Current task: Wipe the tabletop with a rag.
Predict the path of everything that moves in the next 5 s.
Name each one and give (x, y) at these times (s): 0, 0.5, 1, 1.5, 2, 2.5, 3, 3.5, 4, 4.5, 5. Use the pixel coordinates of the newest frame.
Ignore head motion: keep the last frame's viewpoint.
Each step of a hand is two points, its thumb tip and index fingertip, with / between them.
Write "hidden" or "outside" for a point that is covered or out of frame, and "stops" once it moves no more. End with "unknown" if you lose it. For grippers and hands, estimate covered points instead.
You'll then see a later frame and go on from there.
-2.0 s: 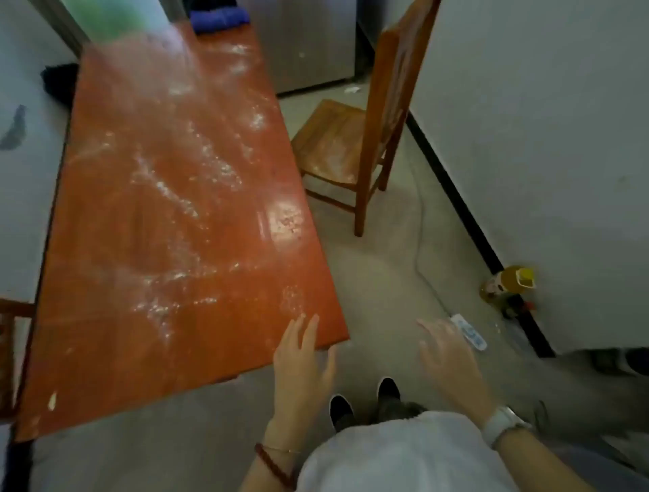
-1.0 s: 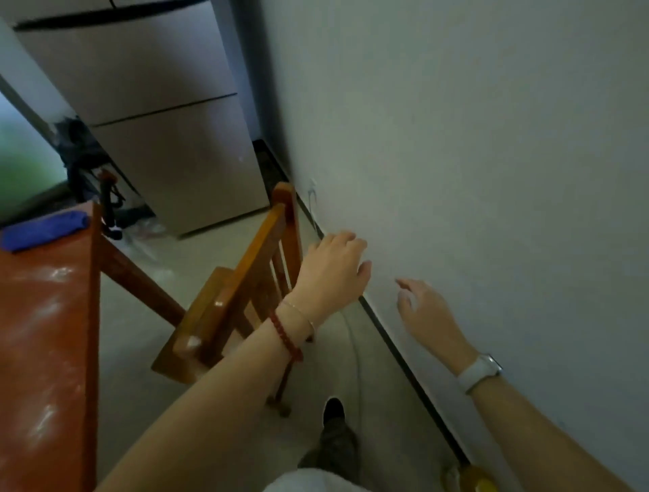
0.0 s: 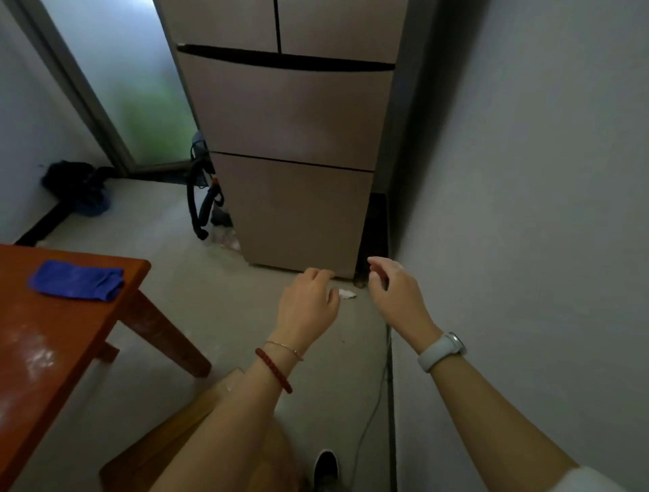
blue cloth rag: (78, 281) (78, 281) (78, 281) (78, 281) (65, 278) (73, 353) (88, 389) outside outside outside outside
left hand: (335, 285)/(331, 270) (213, 252)/(209, 244) (145, 264)/(134, 264) (93, 300)/(71, 304) (11, 371)/outside outside outside outside outside outside outside
right hand: (371, 271)/(367, 255) (247, 240)/(240, 232) (163, 234)/(154, 236) (103, 268)/(90, 269) (55, 288)/(32, 280) (65, 331)/(47, 361) (83, 363)/(74, 396) outside outside outside outside

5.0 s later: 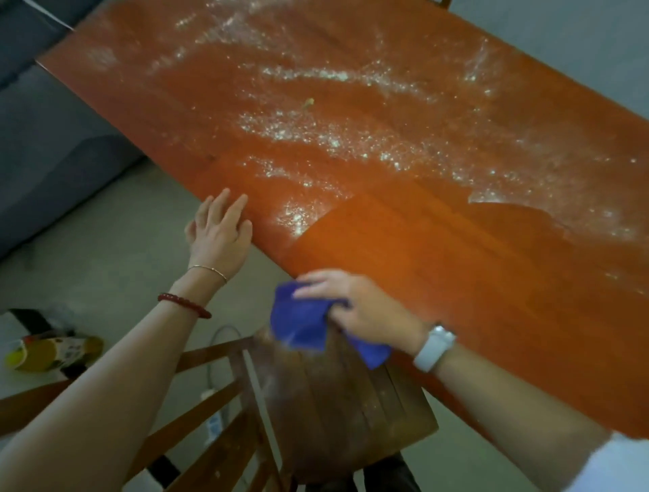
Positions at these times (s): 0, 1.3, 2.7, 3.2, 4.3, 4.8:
blue cloth rag: (319, 319) (322, 176) outside outside (450, 255) (396, 347)
left hand: (246, 219)/(243, 194) (217, 205)/(203, 180) (560, 487)/(553, 441) outside (366, 351)/(345, 308) (333, 333)/(323, 296)
right hand: (338, 304)/(294, 289) (332, 184)/(317, 160) outside outside (455, 276)/(456, 234) (419, 353)/(381, 325)

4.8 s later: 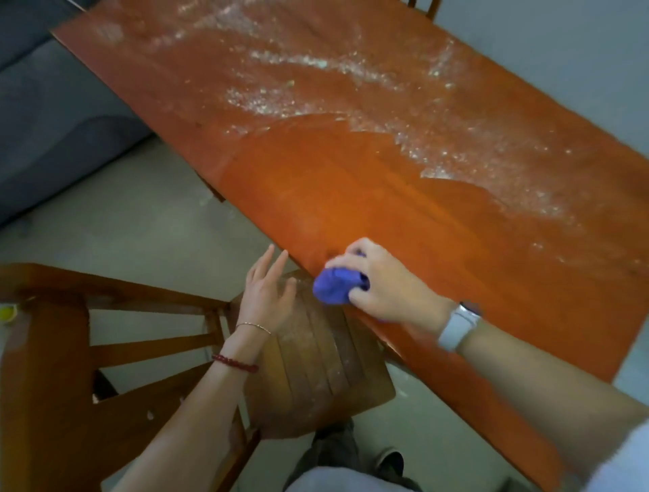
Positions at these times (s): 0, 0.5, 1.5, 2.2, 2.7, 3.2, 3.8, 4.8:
blue cloth rag: (339, 285) (414, 390) outside outside (631, 285) (598, 282) (601, 267) (648, 165)
left hand: (291, 278)/(285, 246) (333, 308)/(325, 274) outside/(646, 449) (605, 281)/(574, 253) (553, 292)/(520, 276) (539, 295)/(514, 276) (528, 275)/(500, 263) (567, 254)/(536, 240)
right hand: (353, 285)/(325, 263) (422, 387)/(390, 374) outside outside outside/(646, 316) (607, 294)/(588, 280) (625, 285)/(589, 272) outside/(637, 162)

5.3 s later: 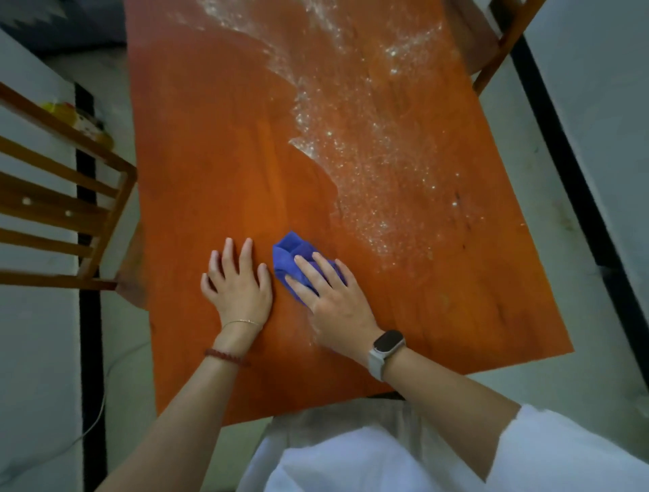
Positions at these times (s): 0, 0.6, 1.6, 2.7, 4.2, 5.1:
blue cloth rag: (302, 267) (497, 183) (305, 211) (374, 110) (265, 77) outside
left hand: (263, 266)/(248, 247) (354, 238)/(336, 215) (257, 210)/(245, 194) (291, 170)/(280, 153) (241, 123)/(225, 110) (305, 79)/(299, 67)
right hand: (311, 301)/(292, 275) (501, 208)/(493, 174) (307, 239)/(297, 211) (385, 131)/(369, 106) (277, 98)/(260, 87) (375, 5)/outside

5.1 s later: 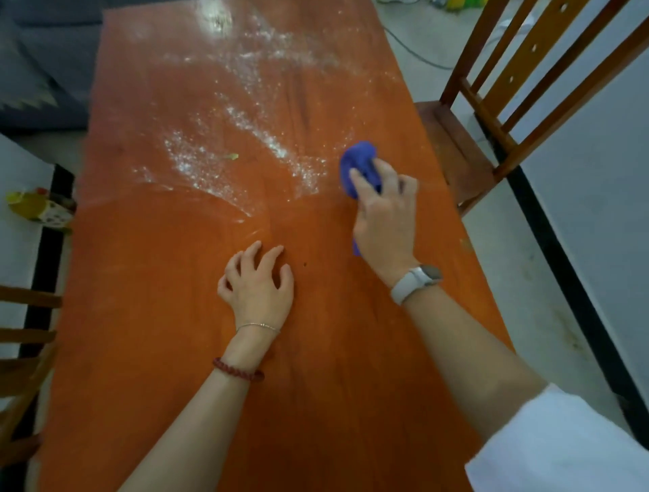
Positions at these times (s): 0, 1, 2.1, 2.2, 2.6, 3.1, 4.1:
blue cloth rag: (361, 181) (486, 192) (566, 335) (574, 355) outside outside outside
left hand: (285, 264)/(280, 245) (342, 264)/(332, 232) (434, 293)/(422, 264) (483, 324)/(474, 293) (634, 425)/(613, 352) outside outside
right hand: (370, 200)/(357, 172) (486, 195)/(485, 179) (579, 309)/(567, 292) (613, 329)/(594, 308) outside outside outside

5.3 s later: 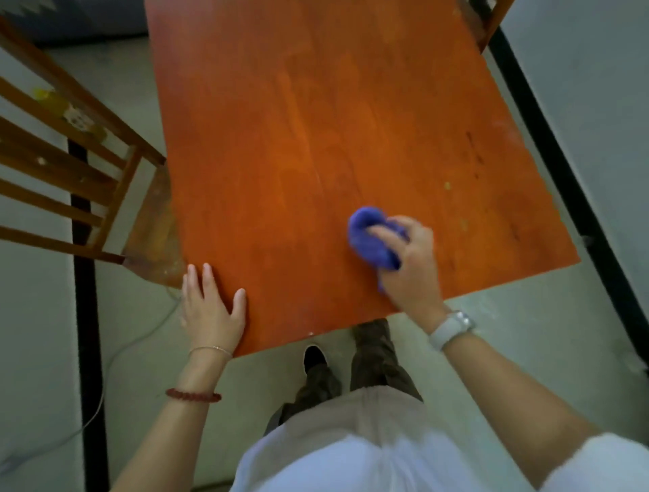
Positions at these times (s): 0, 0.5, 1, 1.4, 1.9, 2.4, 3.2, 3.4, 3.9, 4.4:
blue cloth rag: (376, 241) (328, 205) (321, 224) (206, 354) (170, 344) (173, 353) (10, 347) outside outside outside
left hand: (239, 289)/(205, 264) (217, 288)/(206, 267) (212, 289)/(208, 268) (195, 298)/(204, 277) (163, 303)/(171, 280) (92, 345)/(93, 322) outside outside outside outside
right hand: (380, 255)/(370, 224) (332, 213)/(323, 189) (327, 230)/(315, 209) (217, 366)/(192, 342) (173, 359)/(164, 334) (173, 366)/(170, 332) (12, 354)/(10, 329) outside outside outside

